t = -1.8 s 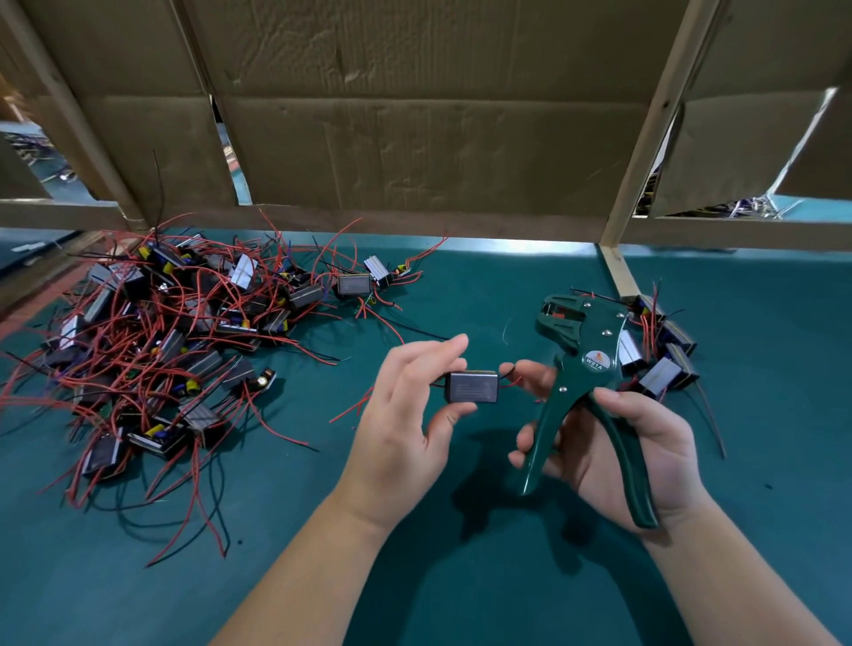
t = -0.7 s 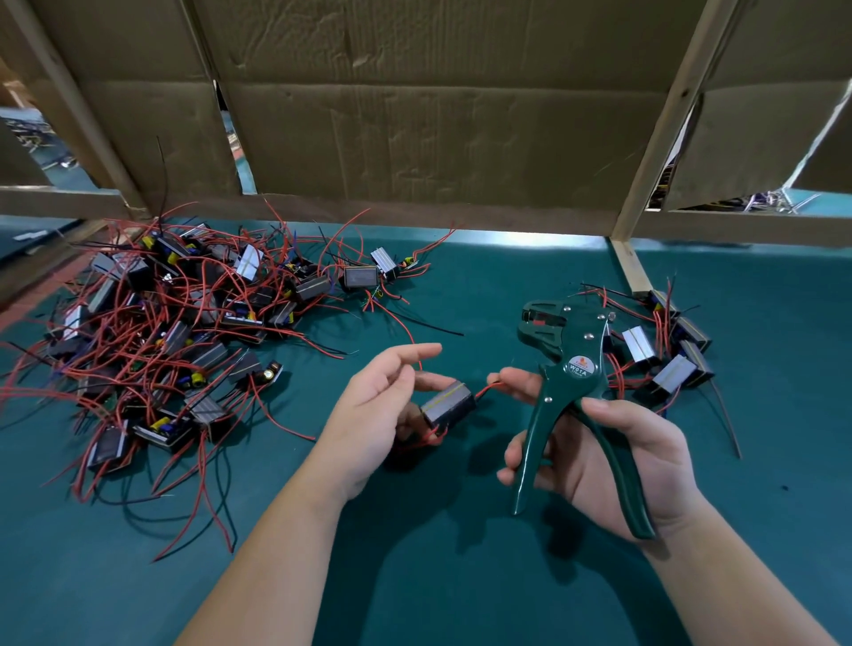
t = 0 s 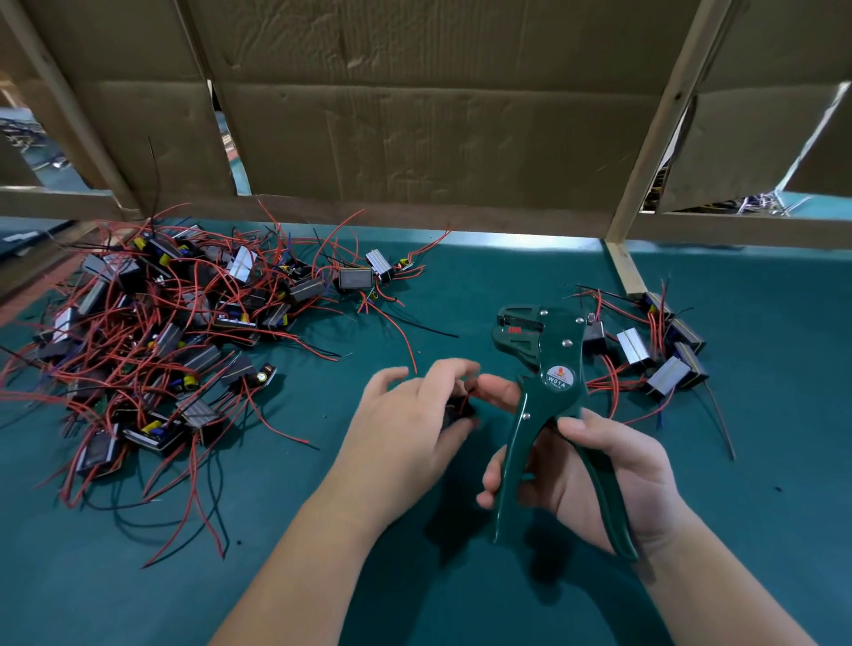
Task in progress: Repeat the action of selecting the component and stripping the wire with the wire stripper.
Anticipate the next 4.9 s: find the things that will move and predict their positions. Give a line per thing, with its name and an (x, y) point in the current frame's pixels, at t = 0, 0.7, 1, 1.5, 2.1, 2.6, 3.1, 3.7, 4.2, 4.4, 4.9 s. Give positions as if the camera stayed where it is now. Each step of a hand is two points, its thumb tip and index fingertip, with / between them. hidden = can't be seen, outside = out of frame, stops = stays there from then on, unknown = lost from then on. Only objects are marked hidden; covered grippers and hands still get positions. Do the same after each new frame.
green wire stripper: (555, 389) (577, 380) (589, 375) (590, 374) (546, 398) (602, 383) (578, 403) (513, 432) (512, 442) (509, 443) (508, 448)
black module with red wires: (457, 404) (437, 405) (437, 416) (403, 389) (355, 378) (307, 370) (348, 404) (380, 383) stops
left hand: (474, 419)/(476, 366) (479, 394)/(474, 409) (483, 413)/(477, 428) (444, 369)/(445, 386) (379, 354)/(375, 374) (334, 332)/(341, 346) (384, 359)/(353, 353) (419, 356)/(397, 353) (422, 356)/(398, 350) (419, 356)/(396, 353) (415, 356)/(397, 357)
right hand: (550, 431)/(468, 387) (573, 416)/(485, 382) (591, 402)/(490, 374) (592, 422)/(498, 376) (533, 454)/(473, 414) (591, 425)/(512, 386) (563, 414)/(475, 412) (506, 465)/(427, 458) (485, 482)/(458, 485) (482, 476)/(458, 487) (478, 472)/(457, 490)

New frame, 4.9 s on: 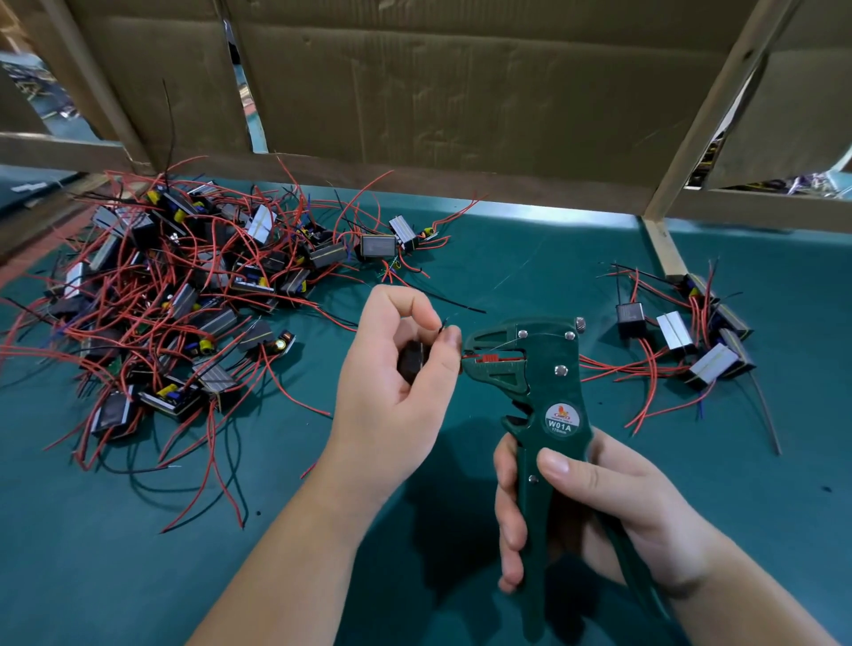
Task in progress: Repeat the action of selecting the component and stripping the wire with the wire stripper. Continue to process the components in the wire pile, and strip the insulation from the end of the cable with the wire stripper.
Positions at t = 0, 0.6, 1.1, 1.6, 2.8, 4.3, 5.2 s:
green wire stripper: (556, 432) (573, 420) (575, 425) (568, 430) (564, 435) (562, 443) (555, 451)
black module with red wires: (411, 360) (429, 360) (429, 369) (426, 373) (424, 373) (411, 381) (405, 383)
left hand: (456, 328)/(439, 328) (470, 334)/(471, 348) (473, 345)/(464, 370) (466, 352)/(454, 376) (464, 353)/(455, 378) (452, 373)/(451, 404) (438, 393)/(423, 416)
right hand: (526, 457)/(496, 473) (546, 460)/(515, 464) (552, 470)/(514, 461) (537, 468)/(513, 471) (534, 469)/(512, 480) (550, 477)/(492, 486) (531, 487)/(501, 509)

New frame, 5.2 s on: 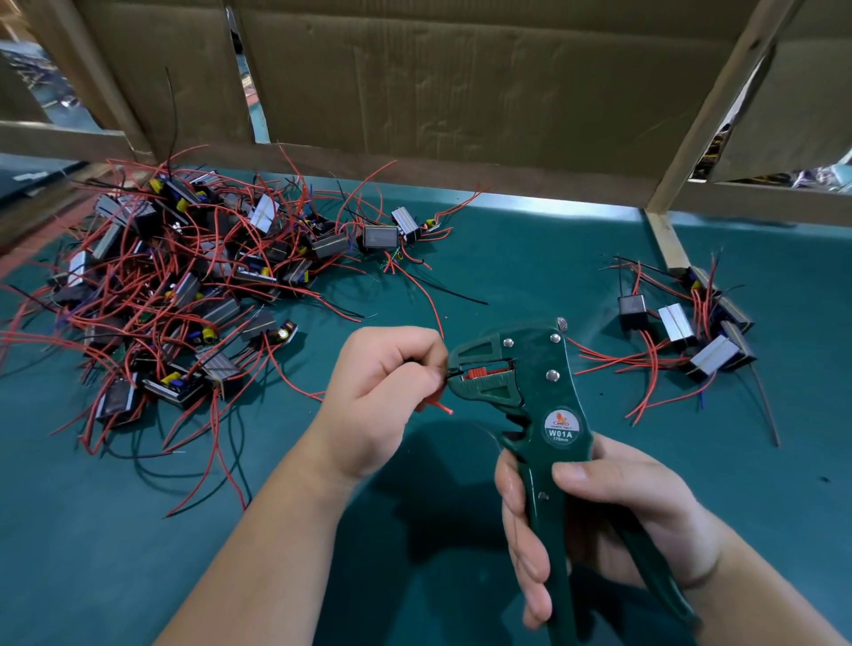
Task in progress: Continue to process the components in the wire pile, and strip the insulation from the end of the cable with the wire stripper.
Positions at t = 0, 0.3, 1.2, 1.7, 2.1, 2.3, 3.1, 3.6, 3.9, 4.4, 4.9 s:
green wire stripper: (556, 438) (543, 426) (636, 359) (575, 384) (608, 356) (698, 337) (722, 334) (614, 366) (610, 363) (621, 359) (620, 360)
black module with red wires: (410, 365) (404, 358) (399, 354) (450, 383) (369, 389) (330, 392) (539, 351) (657, 327) (657, 327) hidden hidden
black module with blue, red and black wires: hidden hidden hidden hidden hidden hidden hidden hidden hidden (363, 134) (404, 126)
left hand: (440, 380)/(426, 402) (430, 366)/(441, 373) (426, 344)/(443, 350) (483, 372)/(480, 397) (459, 393)/(471, 420) (366, 360)/(379, 385) (461, 293)/(479, 262) (377, 265)/(348, 256) (353, 224)/(347, 222) (259, 47)/(272, 7) outside
right hand: (532, 473)/(502, 495) (533, 432)/(492, 493) (634, 380)/(568, 379) (553, 423)/(479, 385) (572, 397)/(513, 360) (664, 351)/(602, 322) (730, 356)/(616, 316) (624, 418)/(515, 375) (599, 410)/(514, 364) (615, 395)/(523, 358) (636, 405)/(526, 363)

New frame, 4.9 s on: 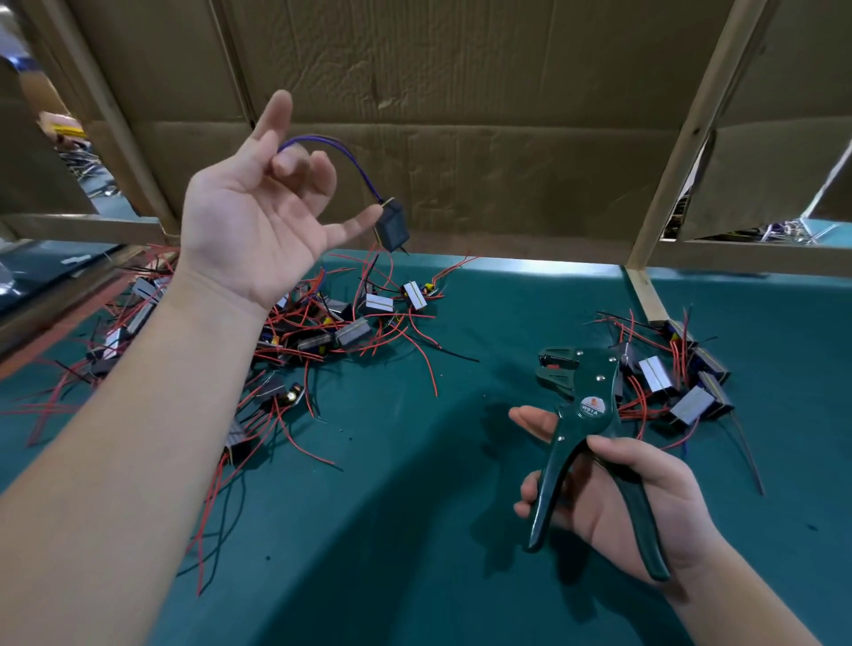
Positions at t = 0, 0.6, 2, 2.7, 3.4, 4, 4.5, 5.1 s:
green wire stripper: (587, 417) (593, 417) (613, 409) (595, 431) (574, 457) (577, 457) (560, 445) (584, 443)
black module with blue, red and black wires: (391, 224) (330, 451) (428, 456) (427, 448) (436, 452) (431, 455) (422, 451) hidden
left hand: (291, 133)/(297, 100) (290, 323)/(308, 326) (465, 389)/(480, 383) (479, 377)/(477, 389) (487, 388)/(491, 398) (482, 391)/(486, 403) (470, 383)/(470, 398) (473, 398)/(471, 407)
right hand: (597, 460)/(509, 420) (611, 452)/(516, 420) (620, 438)/(527, 405) unknown

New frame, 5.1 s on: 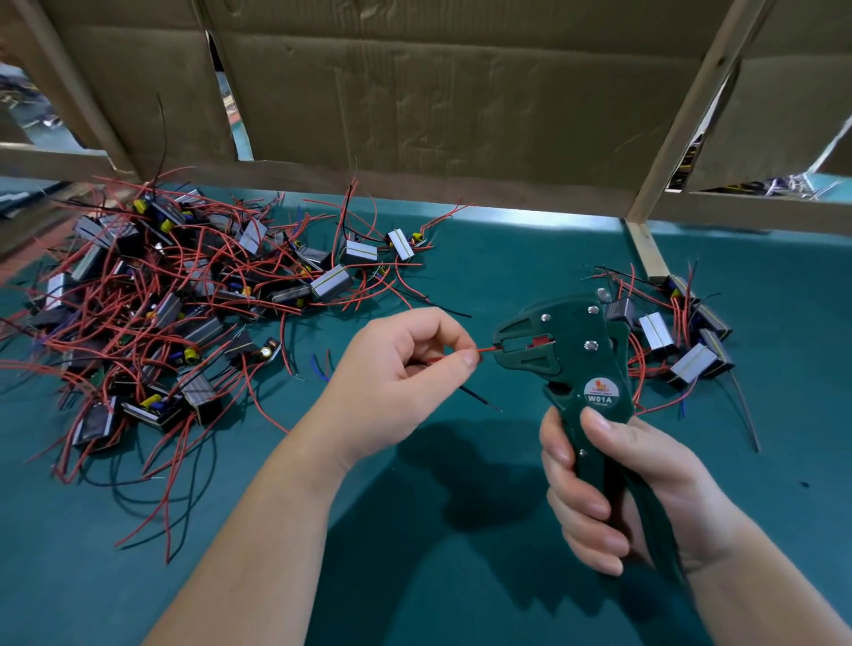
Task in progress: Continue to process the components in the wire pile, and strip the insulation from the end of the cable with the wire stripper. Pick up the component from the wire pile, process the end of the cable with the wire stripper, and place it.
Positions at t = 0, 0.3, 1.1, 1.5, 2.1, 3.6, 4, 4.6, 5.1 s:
green wire stripper: (595, 402) (627, 372) (569, 392) (569, 375) (548, 403) (553, 403) (545, 404) (624, 367) (606, 367)
black module with blue, red and black wires: hidden hidden (402, 398) (408, 394) (417, 388) hidden hidden hidden hidden
left hand: (470, 353)/(468, 364) (437, 327)/(442, 338) (437, 314)/(430, 313) (450, 321)/(432, 308) (467, 321)/(471, 315) (457, 333)/(469, 335) (461, 333)/(468, 337) (438, 332)/(448, 326) (453, 331)/(466, 324)
right hand: (576, 415)/(564, 455) (617, 393)/(580, 407) (583, 416)/(531, 416) (562, 369)/(501, 371) (550, 417)/(476, 404) (543, 412)/(493, 446) (530, 412)/(487, 458) (598, 362)/(567, 395) (595, 414)/(509, 378)

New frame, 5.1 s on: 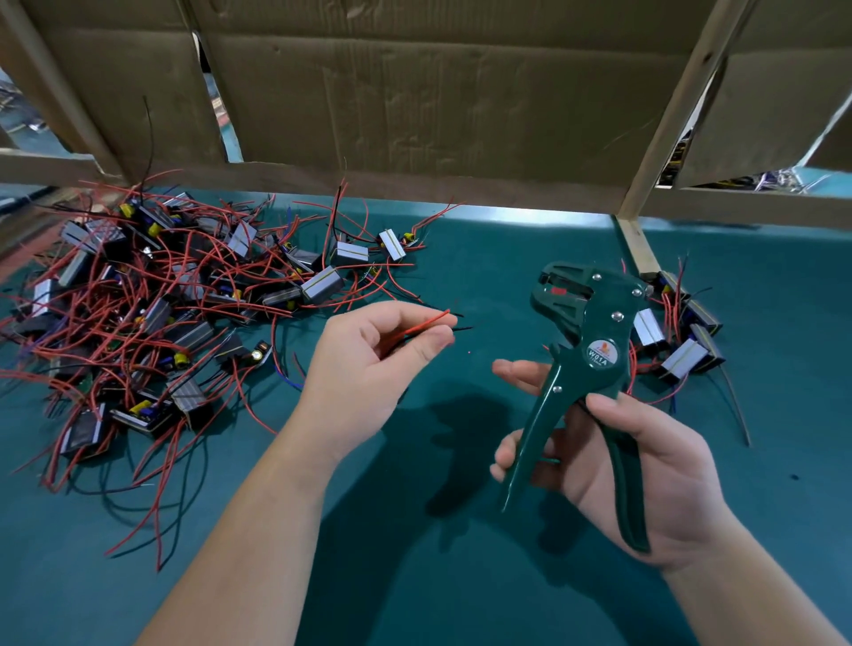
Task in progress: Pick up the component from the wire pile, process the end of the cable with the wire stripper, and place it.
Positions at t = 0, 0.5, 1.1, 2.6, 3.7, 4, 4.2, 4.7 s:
green wire stripper: (595, 365) (516, 401) (663, 329) (644, 343) (641, 348) (631, 350) (632, 351) (639, 348)
black module with blue, red and black wires: hidden (457, 386) (608, 337) hidden hidden hidden hidden hidden
black module with yellow part and red wires: (321, 282) (321, 282) (321, 282) (375, 327) (409, 358) (412, 347) (407, 343) (415, 350)
left hand: (444, 331)/(456, 323) (378, 310)/(429, 276) (329, 333)/(312, 286) (346, 330)/(351, 316) (410, 351)/(383, 372) (400, 315)/(381, 328) (391, 307)/(393, 341) (411, 306)/(438, 291)
right hand: (585, 412)/(500, 377) (489, 463)/(428, 419) (621, 370)/(601, 328) (611, 389)/(554, 345) (609, 395)/(552, 351) (596, 400)/(544, 358) (598, 399)/(546, 355) (608, 411)/(548, 352)

